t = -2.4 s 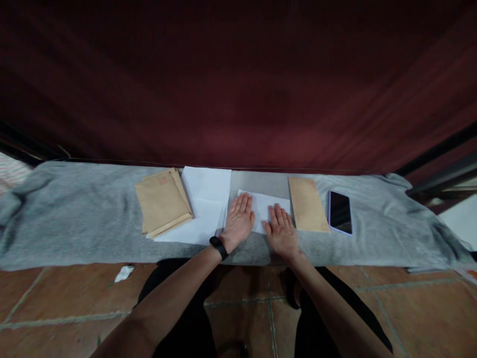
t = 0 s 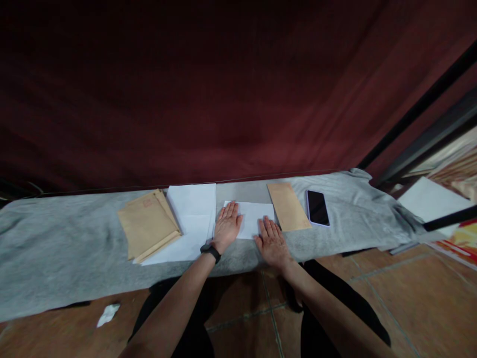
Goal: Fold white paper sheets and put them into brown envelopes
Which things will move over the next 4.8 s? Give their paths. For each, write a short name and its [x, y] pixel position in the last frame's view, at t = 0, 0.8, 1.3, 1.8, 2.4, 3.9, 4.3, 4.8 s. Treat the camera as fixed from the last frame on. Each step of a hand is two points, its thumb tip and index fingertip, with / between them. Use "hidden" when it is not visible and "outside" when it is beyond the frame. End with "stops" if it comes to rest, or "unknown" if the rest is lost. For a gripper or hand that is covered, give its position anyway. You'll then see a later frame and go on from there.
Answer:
left hand: [240, 216]/[238, 205] [247, 233]/[244, 217] [250, 235]/[250, 220] [249, 236]/[249, 220] [245, 233]/[243, 217] [244, 219]/[242, 206] [258, 208]/[259, 199] [244, 220]/[242, 208]
right hand: [256, 237]/[260, 221] [269, 250]/[266, 236] [257, 213]/[253, 205] [254, 209]/[255, 207] unknown

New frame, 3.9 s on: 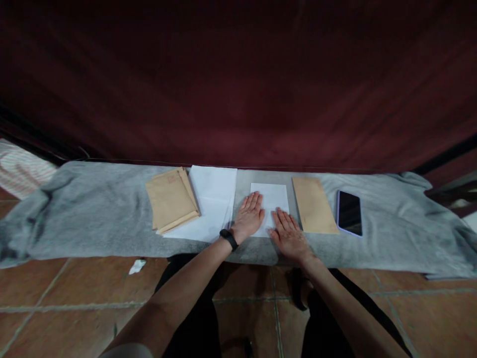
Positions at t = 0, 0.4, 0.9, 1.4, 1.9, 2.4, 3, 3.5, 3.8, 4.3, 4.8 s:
left hand: [263, 212]/[262, 197] [279, 202]/[282, 193] [262, 212]/[262, 198] [258, 238]/[270, 224] [247, 225]/[261, 214] [256, 216]/[260, 212] [251, 195]/[246, 194] [243, 204]/[242, 182] [244, 204]/[246, 182] [245, 205]/[249, 185] [268, 214]/[262, 200]
right hand: [272, 231]/[274, 214] [270, 230]/[273, 215] [271, 231]/[273, 214] [273, 242]/[273, 220] [288, 232]/[278, 213] [288, 224]/[278, 214] [300, 207]/[297, 204] [287, 218]/[288, 216] [293, 220]/[291, 208] [264, 214]/[266, 202] [270, 216]/[269, 202]

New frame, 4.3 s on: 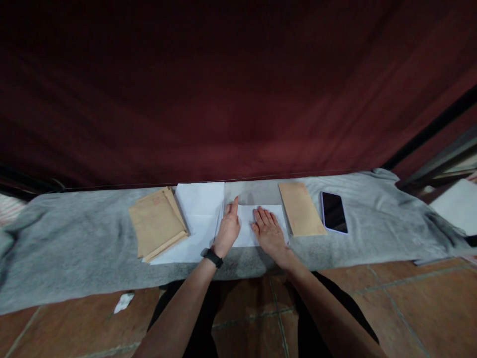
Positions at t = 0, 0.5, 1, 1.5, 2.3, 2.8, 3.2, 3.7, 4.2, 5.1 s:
left hand: [235, 218]/[237, 197] [258, 224]/[251, 210] [247, 222]/[240, 209] [254, 224]/[252, 210] [247, 222]/[241, 208] [266, 241]/[266, 224] [263, 242]/[263, 225] unknown
right hand: [254, 224]/[255, 212] [261, 225]/[258, 212] [266, 225]/[270, 211] [257, 222]/[258, 210] [261, 243]/[262, 224] [268, 243]/[267, 226] [269, 247]/[270, 226] [274, 264]/[277, 239] [275, 235]/[275, 227] [289, 218]/[288, 206]

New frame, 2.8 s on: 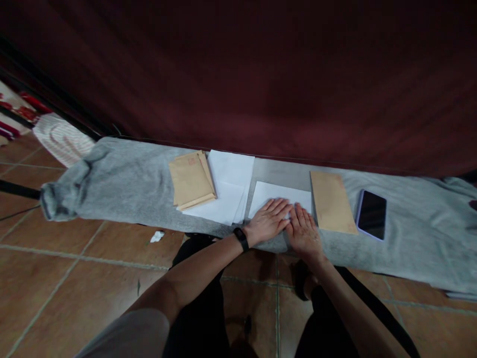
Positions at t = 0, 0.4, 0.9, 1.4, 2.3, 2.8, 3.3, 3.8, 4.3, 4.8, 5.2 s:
right hand: [288, 225]/[291, 208] [288, 228]/[295, 209] [291, 244]/[301, 223] [299, 218]/[300, 212] [316, 206]/[318, 194] [318, 203]/[323, 192] [363, 209]/[394, 207] [365, 215]/[400, 210] [303, 202]/[306, 189] [328, 211]/[324, 195] [339, 225]/[334, 206]

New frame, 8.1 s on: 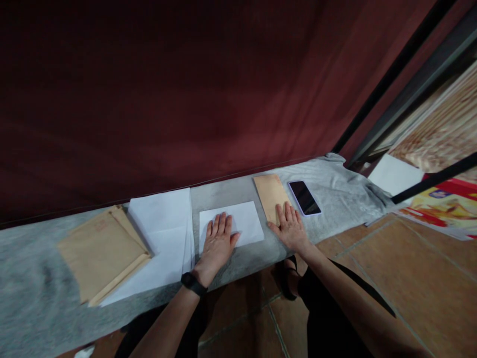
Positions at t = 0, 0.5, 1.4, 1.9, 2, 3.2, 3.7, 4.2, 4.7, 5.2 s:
folded white paper sheet: [231, 227] [230, 229] [231, 228] [230, 199] [224, 199] [227, 228] [229, 228] stops
left hand: [236, 234]/[230, 218] [239, 234]/[232, 217] [223, 223]/[214, 212] [212, 212]/[202, 198] [205, 210]/[198, 197] [238, 228]/[240, 216] [235, 224]/[237, 214] [238, 216]/[243, 206] [226, 230]/[224, 217] [222, 263]/[229, 248]
right hand: [271, 224]/[279, 206] [254, 224]/[254, 206] [246, 211]/[243, 202] [252, 198]/[248, 195] [249, 207]/[243, 203] [236, 257]/[224, 251] [239, 255]/[230, 247] [240, 253]/[230, 241] [245, 254]/[231, 243] [252, 248]/[237, 244]

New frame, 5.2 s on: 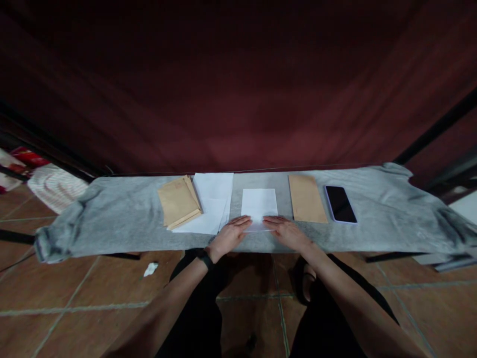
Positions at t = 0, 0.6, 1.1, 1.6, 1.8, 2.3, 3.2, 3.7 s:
left hand: [247, 233]/[255, 224] [246, 210]/[246, 212] [247, 212]/[250, 212] [245, 201]/[244, 204] [246, 199]/[244, 202] [246, 197]/[245, 198] [245, 196]/[244, 197] [266, 204]/[263, 194]
right hand: [274, 230]/[262, 224] [275, 212]/[278, 219] [275, 211]/[279, 217] [275, 202]/[278, 202] [274, 200]/[277, 199] [275, 197]/[278, 192] [260, 205]/[262, 195] [262, 209]/[261, 196]

